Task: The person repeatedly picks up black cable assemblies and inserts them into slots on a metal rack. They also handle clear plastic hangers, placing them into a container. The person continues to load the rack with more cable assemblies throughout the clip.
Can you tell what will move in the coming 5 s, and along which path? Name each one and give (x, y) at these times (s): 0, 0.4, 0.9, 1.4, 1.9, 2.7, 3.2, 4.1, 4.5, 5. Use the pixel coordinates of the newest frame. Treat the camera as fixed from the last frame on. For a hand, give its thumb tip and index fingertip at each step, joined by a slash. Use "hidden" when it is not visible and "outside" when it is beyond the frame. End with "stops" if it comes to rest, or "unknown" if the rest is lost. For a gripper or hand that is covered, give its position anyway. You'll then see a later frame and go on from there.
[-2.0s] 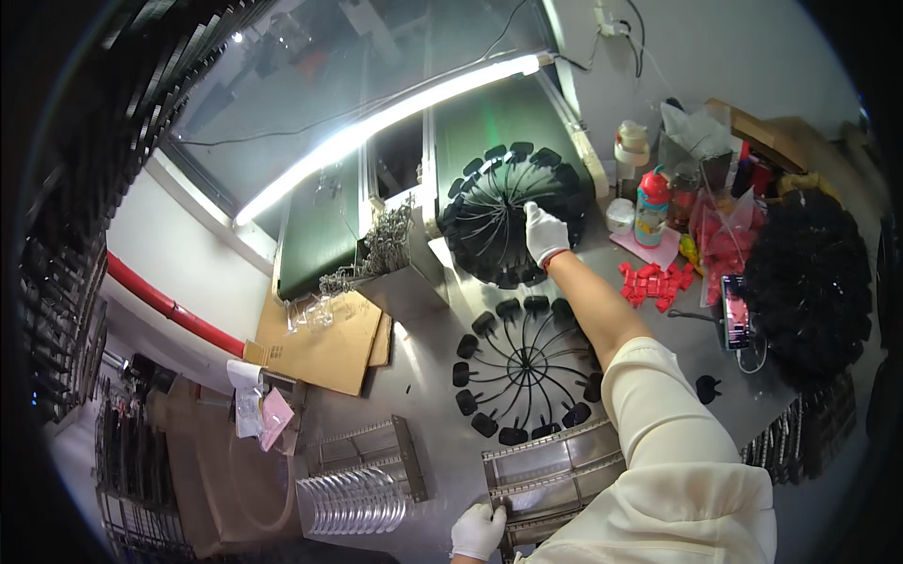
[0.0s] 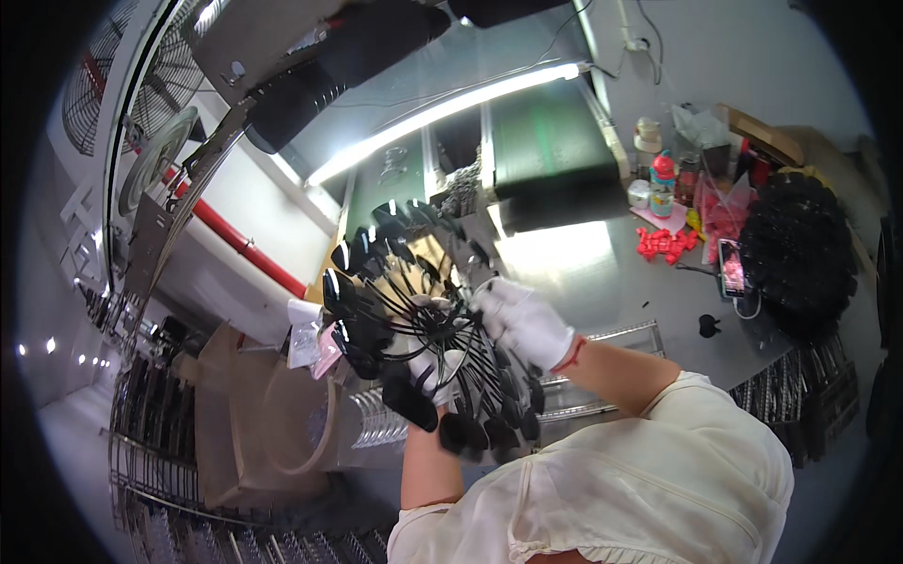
bunch of black spoked lens wheels: (435, 324) (460, 326) (455, 349) (426, 362) (504, 362) (535, 401) (486, 408) (509, 402) (494, 416) (508, 381)
left hand: (466, 344)/(430, 300) (496, 359)/(483, 305) (491, 384)/(472, 317) (434, 403)/(438, 326) (499, 400)/(514, 341) (509, 429)/(540, 364) (472, 471)/(538, 390) (514, 425)/(526, 339) (514, 438)/(552, 374) (531, 410)/(554, 364)
right hand: (484, 300)/(481, 306) (479, 300)/(480, 315) (479, 334)/(476, 343) (504, 333)/(490, 308) (638, 401)/(637, 403) (644, 378)/(628, 375) (581, 315)/(556, 301) (613, 363)/(603, 354) (583, 358)/(571, 344) (623, 347)/(605, 330)

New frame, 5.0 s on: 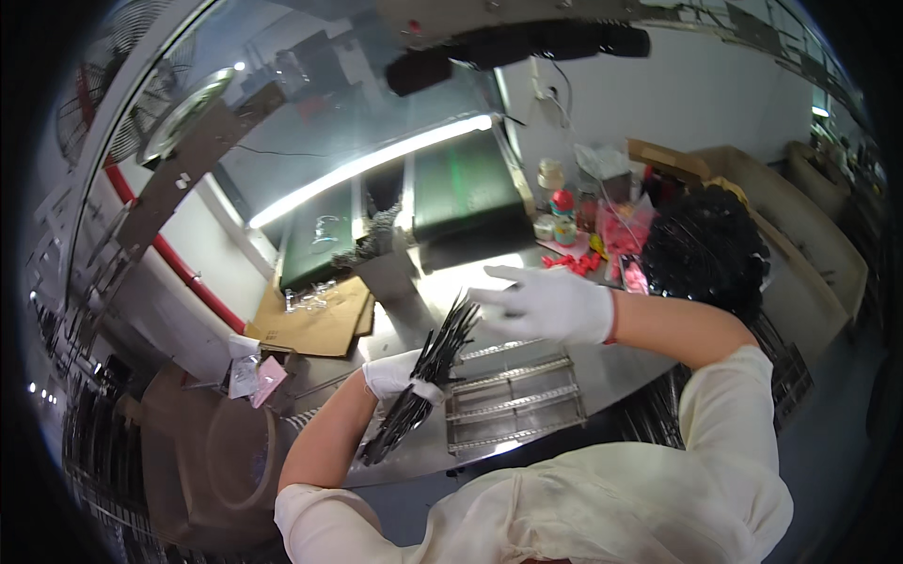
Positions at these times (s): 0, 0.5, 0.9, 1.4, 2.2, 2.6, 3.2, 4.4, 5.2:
bunch of black spoked lens wheels: (423, 378) (421, 346) (410, 380) (402, 374) (414, 360) (399, 352) (433, 353) (503, 337) (510, 357)
stack of black lenses: hidden hidden hidden hidden hidden hidden hidden (561, 415) (523, 436)
left hand: (445, 401)/(464, 364) (425, 347)/(409, 299) (445, 395)/(403, 347) (411, 377)/(398, 342) (417, 356)/(420, 313) (411, 343)/(415, 317) (448, 338)/(435, 300) (517, 349)/(487, 275) (510, 372)/(535, 317)
right hand: (506, 324)/(486, 308) (616, 329)/(607, 322) (642, 350)/(635, 346) (621, 346)/(606, 346) (450, 356)/(449, 333) (451, 378)/(443, 361) (468, 379)/(461, 364) (508, 398)/(488, 402) (498, 416)/(491, 420)

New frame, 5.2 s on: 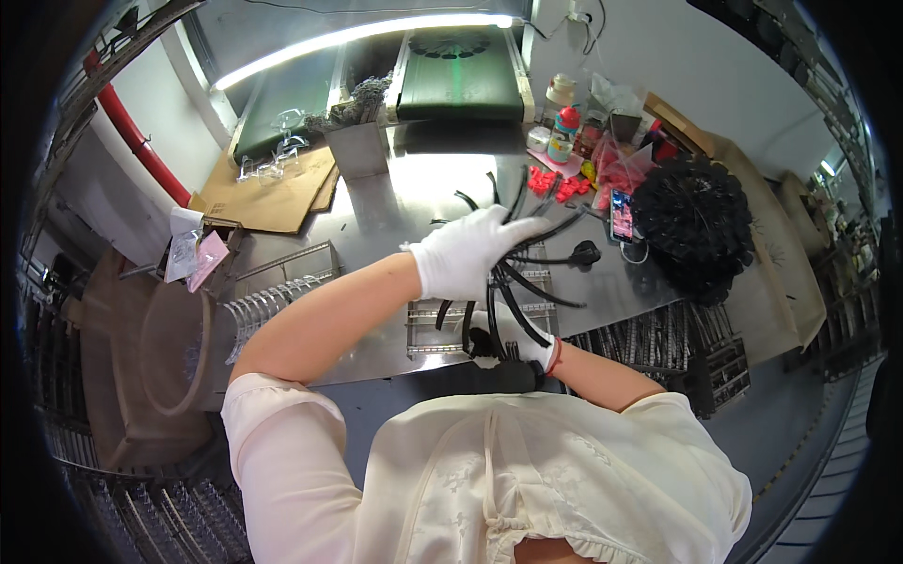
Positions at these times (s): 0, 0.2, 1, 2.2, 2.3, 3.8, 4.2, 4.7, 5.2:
bunch of black spoked lens wheels: (499, 261) (508, 223) (792, 144) hidden hidden hidden hidden hidden hidden
stack of black lenses: (494, 352) (514, 343) (561, 356) (478, 334) (475, 330) (479, 229) (460, 272) (503, 220) (500, 230)
left hand: (501, 277)/(544, 221) (506, 253)/(555, 219) (671, 171)/(657, 170) (486, 358)/(495, 349) (485, 356)/(494, 346) (425, 308)/(430, 299) (480, 312)/(491, 299) (442, 264)/(433, 230) (458, 275)/(450, 237)
right hand: (471, 326)/(459, 329) (513, 320)/(476, 328) (537, 334)/(535, 334) (489, 358)/(465, 325) (485, 357)/(464, 323) (495, 260)/(491, 228) (489, 311)/(466, 263) (510, 256)/(508, 224) (509, 265)/(502, 246)

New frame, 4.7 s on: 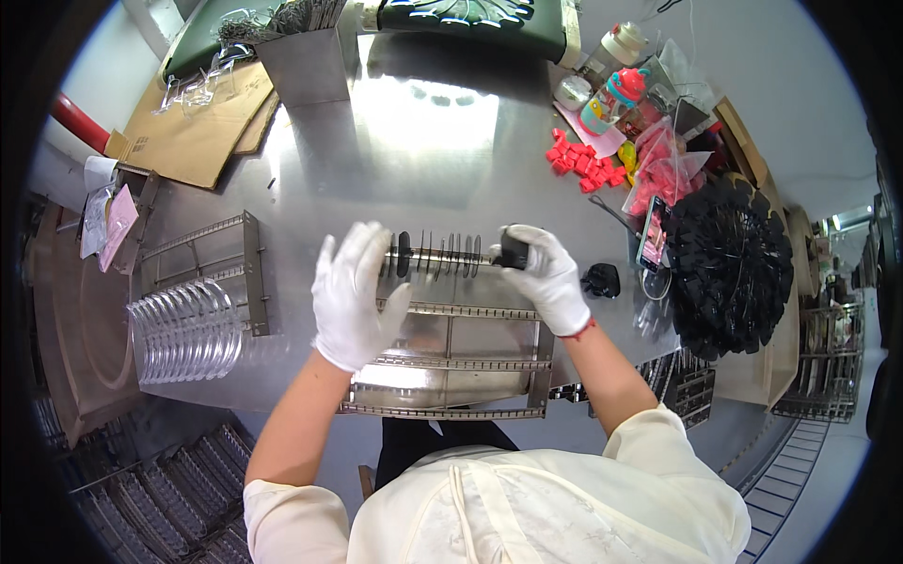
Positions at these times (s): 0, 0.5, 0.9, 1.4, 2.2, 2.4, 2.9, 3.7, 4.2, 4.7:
large slotted metal rack: (449, 336) (449, 336) (449, 336) (449, 336) (449, 336) (447, 328) (438, 308) (441, 320) (463, 333) (462, 324)
stack of black lenses: (512, 252) (501, 260) (488, 257) (532, 263) (467, 248) stops
thin metal rod: hidden hidden hidden hidden hidden hidden hidden (275, 206) (304, 188) (378, 234)
left hand: (397, 282)/(387, 235) (421, 288)/(417, 231) (417, 293)/(416, 233) (409, 292)/(415, 231) (408, 286)/(410, 232) (317, 233)/(297, 195) (283, 15)/(277, 23) (260, 193)/(269, 199) (274, 156)/(284, 164) (338, 210)/(351, 217)
right hand: (503, 279)/(511, 231) (498, 287)/(494, 262) (476, 285)/(465, 264) (520, 293)/(514, 264) (556, 333)/(567, 298) (470, 428)/(474, 400) (464, 414)/(497, 403) (446, 418)/(477, 412) (481, 432)/(509, 429) (485, 416)/(520, 416)

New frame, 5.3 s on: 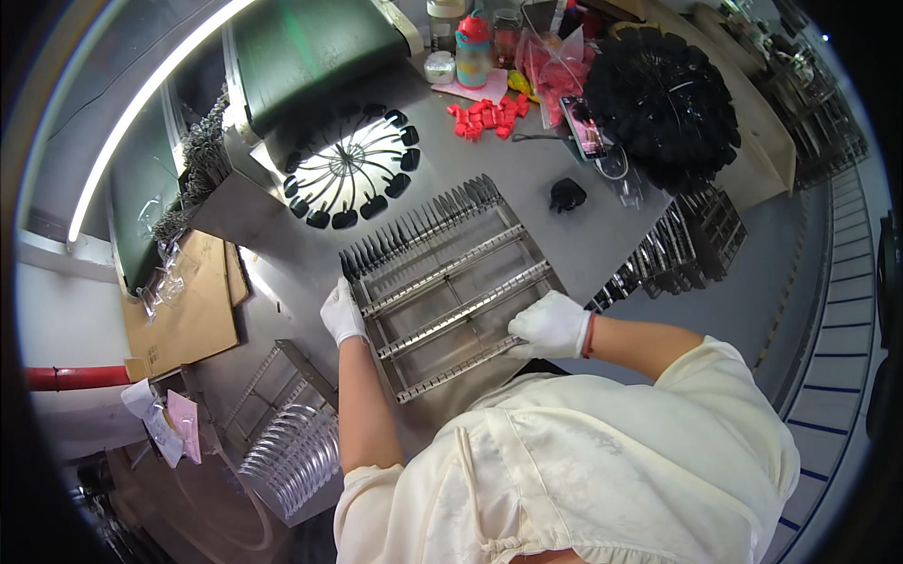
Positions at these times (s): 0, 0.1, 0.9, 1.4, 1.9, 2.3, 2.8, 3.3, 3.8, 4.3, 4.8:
large slotted metal rack: (450, 293) (441, 287) (445, 288) (436, 281) stops
black spoked lens wheel: (350, 164) (350, 164) (350, 164) (346, 161) (440, 264) (429, 275) stops
clear plastic lens molding: (151, 216) (151, 216) (151, 216) (151, 216) (151, 216) (151, 216) (155, 220) (171, 313) (218, 524) (229, 538) (212, 494)
left hand: (344, 277)/(350, 281) (339, 281)/(344, 283) (350, 289)/(335, 275) (364, 273)/(348, 264) (303, 436)/(274, 402) (296, 434)/(279, 406) (297, 460)/(280, 446) (251, 452)/(226, 444) (232, 511)/(241, 509) (245, 526)/(250, 523) (228, 499)/(236, 493)
right hand: (512, 355)/(528, 335) (503, 350)/(516, 331) (403, 141)/(405, 141) (374, 152)/(378, 138) (500, 253)/(496, 244) (212, 295)/(206, 287) (182, 236)/(166, 227) (161, 295)/(163, 295) (231, 450)/(243, 443) (231, 438)/(249, 427) (207, 458)/(232, 468)

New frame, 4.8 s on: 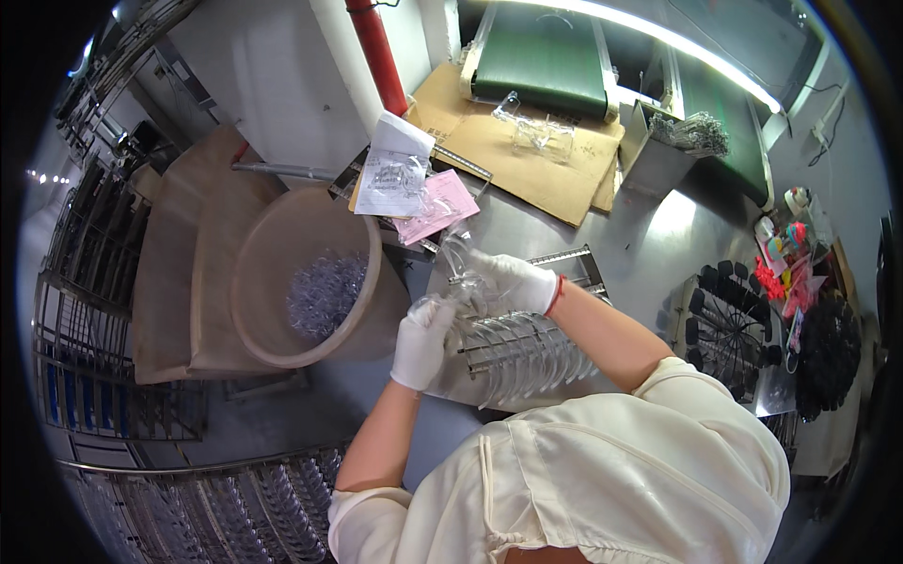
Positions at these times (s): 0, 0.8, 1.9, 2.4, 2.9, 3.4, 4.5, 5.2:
clear plastic lens molding: (398, 179) (401, 174) (388, 273) (468, 252) hidden hidden hidden hidden
clear plastic lens molding: (542, 137) (542, 137) (542, 137) (542, 137) (542, 137) (542, 137) (585, 158) (445, 244)
left hand: (443, 303)/(455, 309) (404, 190)/(405, 174) (386, 277)/(393, 276) (454, 268)/(457, 271) (323, 215)/(344, 206) (462, 223)/(443, 200) (488, 225)/(465, 205) (450, 259)/(453, 270)
right hand: (470, 252)/(469, 287) (475, 248)/(494, 264) (502, 254)/(506, 262) (486, 241)/(485, 265) (500, 266)/(509, 271) (503, 263)/(515, 271) (586, 150)/(576, 153) (516, 266)/(528, 274)

